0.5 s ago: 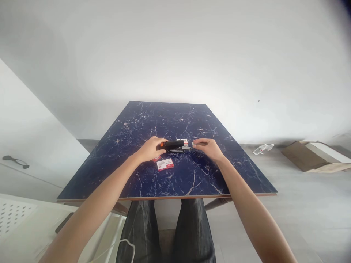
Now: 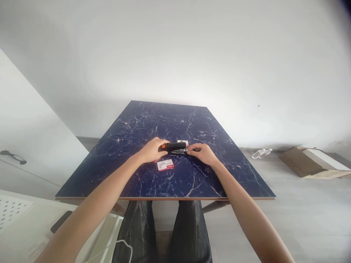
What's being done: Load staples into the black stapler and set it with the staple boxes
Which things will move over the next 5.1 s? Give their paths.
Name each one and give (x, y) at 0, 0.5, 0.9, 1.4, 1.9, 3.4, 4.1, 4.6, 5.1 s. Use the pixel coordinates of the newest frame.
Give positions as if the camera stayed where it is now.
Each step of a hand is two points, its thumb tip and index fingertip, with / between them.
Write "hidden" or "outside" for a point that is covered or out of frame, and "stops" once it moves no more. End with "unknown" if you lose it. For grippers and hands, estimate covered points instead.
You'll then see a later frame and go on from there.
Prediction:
black stapler with orange tip: (174, 148) (174, 148) (174, 148) (178, 148) (184, 156) (184, 156) (184, 156) (186, 151) (217, 135)
red and white staple box: (165, 165) (165, 165) (165, 165) (165, 165) (165, 165) (171, 163) (175, 164) (177, 164) (200, 152)
red and white staple box: (161, 144) (161, 144) (161, 144) (161, 144) (161, 144) (173, 157) (175, 157) (178, 157) (213, 139)
red and white staple box: (157, 158) (157, 158) (157, 158) (157, 158) (157, 158) (172, 161) (175, 161) (178, 161) (199, 150)
small white printed staple box: (183, 143) (183, 143) (183, 143) (183, 143) (178, 145) (176, 142) (176, 147) (178, 146) (208, 133)
left hand: (167, 152)/(170, 144) (168, 152)/(170, 144) (167, 154)/(170, 141) (176, 158)/(175, 144) (162, 148)/(162, 142) (173, 169)/(175, 143) (176, 169)/(174, 154) (179, 169)/(181, 152) (216, 150)/(213, 135)
right hand: (188, 152)/(188, 151) (188, 152)/(188, 151) (194, 154)/(194, 148) (183, 159)/(189, 141) (173, 142)/(178, 136) (181, 138)/(182, 135) (175, 148)/(173, 147) (187, 158)/(187, 153) (221, 140)/(220, 137)

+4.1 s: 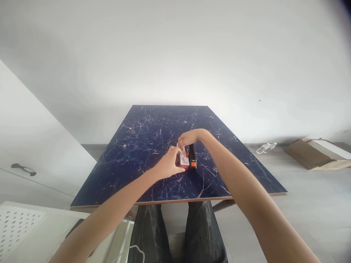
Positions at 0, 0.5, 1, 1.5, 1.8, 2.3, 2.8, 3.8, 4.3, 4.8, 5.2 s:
black stapler with orange tip: (192, 157) (194, 152) (222, 134) (229, 134) (229, 134) (229, 134) (229, 134) (229, 134) (229, 134) (227, 132) (165, 134)
red and white staple box: (184, 166) (186, 166) (207, 152) (222, 142) (222, 142) (222, 142) (222, 142) (222, 142) (222, 142) (219, 142) (159, 148)
red and white staple box: (184, 159) (186, 158) (218, 138) (223, 137) (223, 137) (223, 137) (223, 137) (223, 137) (223, 137) (219, 136) (158, 141)
red and white staple box: (184, 163) (186, 163) (208, 149) (222, 140) (222, 140) (222, 140) (222, 140) (222, 140) (222, 140) (219, 139) (159, 145)
small white printed staple box: (183, 148) (185, 147) (213, 132) (216, 132) (216, 132) (216, 132) (216, 132) (216, 132) (216, 132) (215, 132) (159, 134)
left hand: (186, 170)/(182, 155) (188, 171)/(189, 154) (223, 149)/(218, 134) (190, 136)/(188, 131) (169, 139)/(168, 133) (169, 141)/(169, 137) (169, 141)/(171, 137) (170, 142)/(171, 138) (166, 139)/(169, 137) (126, 135)/(130, 133) (134, 136)/(137, 134)
right hand: (182, 149)/(180, 148) (195, 159)/(195, 154) (227, 139)/(226, 135) (239, 136)/(240, 132) (175, 137)/(176, 131) (173, 141)/(172, 137) (173, 141)/(172, 137) (172, 143)/(171, 139) (183, 136)/(182, 132) (224, 134)/(228, 131) (163, 136)/(167, 133)

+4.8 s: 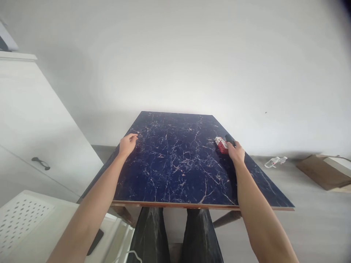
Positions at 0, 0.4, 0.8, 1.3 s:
black stapler with orange tip: (231, 141) (170, 139) (151, 142) (154, 141)
red and white staple box: (223, 150) (164, 152) hidden hidden
red and white staple box: (223, 145) (164, 145) (141, 139) (142, 138)
red and white staple box: (223, 148) (164, 149) hidden hidden
small white printed staple box: (219, 140) (165, 138) (149, 136) (150, 136)
left hand: (135, 138)/(138, 136) (141, 139)/(144, 138) stops
right hand: (228, 143)/(232, 141) (168, 141)/(172, 138) (164, 132)/(162, 134) (166, 133)/(162, 131)

